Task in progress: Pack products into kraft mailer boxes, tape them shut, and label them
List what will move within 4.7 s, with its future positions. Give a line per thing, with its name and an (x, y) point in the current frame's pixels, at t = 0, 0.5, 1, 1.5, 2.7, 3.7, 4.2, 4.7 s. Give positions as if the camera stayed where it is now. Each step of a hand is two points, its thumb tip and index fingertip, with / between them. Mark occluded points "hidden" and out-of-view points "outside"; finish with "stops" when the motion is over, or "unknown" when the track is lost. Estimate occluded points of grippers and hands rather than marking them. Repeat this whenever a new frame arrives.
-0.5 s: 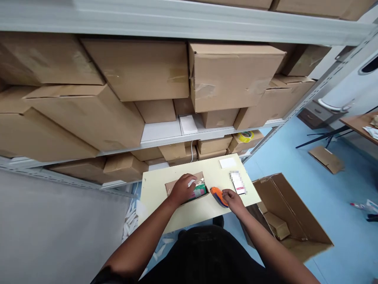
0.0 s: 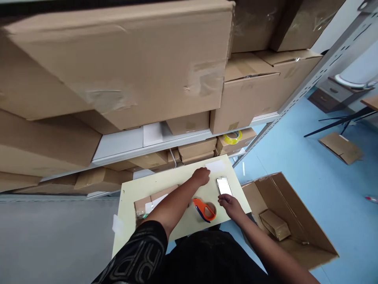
kraft mailer box with green side: (152, 205) (152, 205) (152, 205) (152, 205) (152, 205) (163, 212) (163, 208) (155, 204)
orange and blue tape dispenser: (204, 210) (204, 210) (204, 210) (204, 210) (201, 209) (115, 145) (117, 138) (117, 138)
left hand: (208, 178)/(210, 177) (210, 171)/(212, 172) (209, 171)/(211, 173) (214, 172)/(216, 168) (193, 192)/(195, 188) (132, 251)/(138, 242) (148, 230)/(154, 225) (211, 179)/(211, 177)
right hand: (220, 200)/(218, 198) (227, 198)/(224, 197) (223, 198)/(221, 198) (225, 199)/(223, 199) (202, 220)/(203, 214) (113, 153)/(120, 148) (155, 186)/(157, 184) (221, 218)/(220, 221)

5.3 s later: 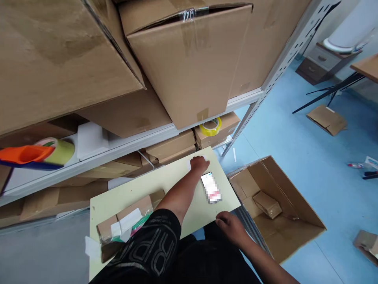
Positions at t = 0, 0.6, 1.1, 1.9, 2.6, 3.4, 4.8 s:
white adhesive label: (201, 163) (201, 163) (201, 163) (201, 163) (201, 163) (222, 164) (136, 215)
left hand: (209, 161)/(203, 163) (202, 163)/(199, 167) (192, 166)/(188, 167) (190, 166)/(189, 169) (205, 163)/(205, 163) (203, 167)/(206, 157) (82, 262)/(106, 254)
right hand: (218, 220)/(215, 222) (213, 216)/(212, 219) (213, 217)/(212, 219) (214, 214)/(213, 217) (213, 168)/(211, 170) (231, 159)/(233, 165) (108, 257)/(126, 250)

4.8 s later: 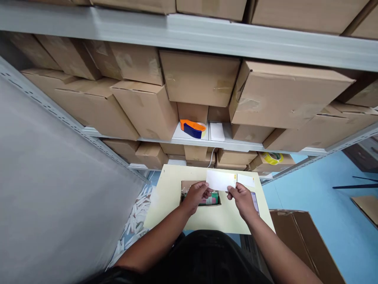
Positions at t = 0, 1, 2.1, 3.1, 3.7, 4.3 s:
white adhesive label: (221, 181) (202, 224) (227, 255) (222, 231) (225, 227) (197, 204)
left hand: (209, 183)/(210, 189) (192, 198)/(190, 200) (214, 191)/(212, 194) (208, 192)/(210, 194) (213, 197)/(212, 198) (210, 198)/(210, 201)
right hand: (229, 186)/(229, 191) (225, 198)/(225, 197) (229, 195)/(227, 190) (226, 192)/(226, 191) (224, 195)/(224, 194) (212, 198)/(212, 202)

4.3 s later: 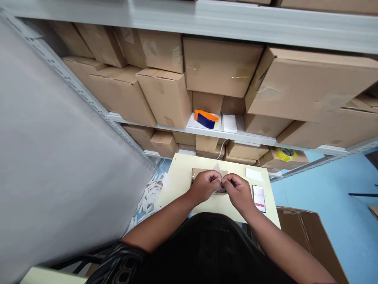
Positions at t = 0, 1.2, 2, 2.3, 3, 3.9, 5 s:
white adhesive label: (218, 170) (207, 172) (216, 166) (212, 181) (214, 184) (209, 182) (210, 181)
left hand: (221, 181)/(220, 183) (130, 202)/(130, 204) (200, 181)/(202, 180) (199, 186)/(199, 187) (203, 181)/(202, 180) (199, 176)/(199, 172) (197, 180)/(199, 179)
right hand: (223, 181)/(222, 185) (207, 173)/(207, 177) (222, 170)/(223, 172) (230, 182)/(231, 173) (226, 179)/(227, 185) (220, 177)/(221, 180) (230, 184)/(226, 187)

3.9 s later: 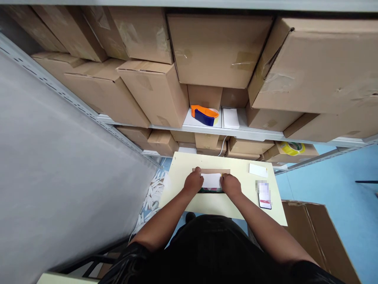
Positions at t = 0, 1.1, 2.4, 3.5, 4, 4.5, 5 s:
kraft mailer box with green side: (211, 181) (213, 180) (330, 227) (309, 253) (309, 253) hidden hidden
white adhesive label: (211, 181) (212, 180) (347, 234) (328, 267) (328, 267) hidden hidden
left hand: (200, 177)/(200, 172) (198, 183)/(200, 180) (346, 218)/(337, 210) (309, 194)/(301, 195) (236, 250)/(234, 244) outside outside
right hand: (223, 177)/(223, 179) (234, 184)/(230, 186) outside/(376, 277) (362, 248)/(348, 242) (287, 218)/(281, 216) outside/(199, 273) outside

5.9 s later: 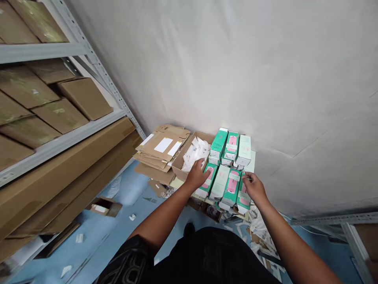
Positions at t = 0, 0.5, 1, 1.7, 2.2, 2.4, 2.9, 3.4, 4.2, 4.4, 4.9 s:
green and pink product carton: (219, 143) (216, 139) (230, 161) (299, 241) outside outside outside outside outside outside hidden
left hand: (210, 170)/(205, 159) (216, 149)/(210, 139) (219, 179)/(217, 166) (264, 246)/(271, 219) outside outside outside outside outside outside outside
right hand: (243, 177)/(243, 173) (235, 190)/(234, 189) (249, 181)/(243, 178) (297, 247)/(310, 242) outside outside outside outside outside outside unknown

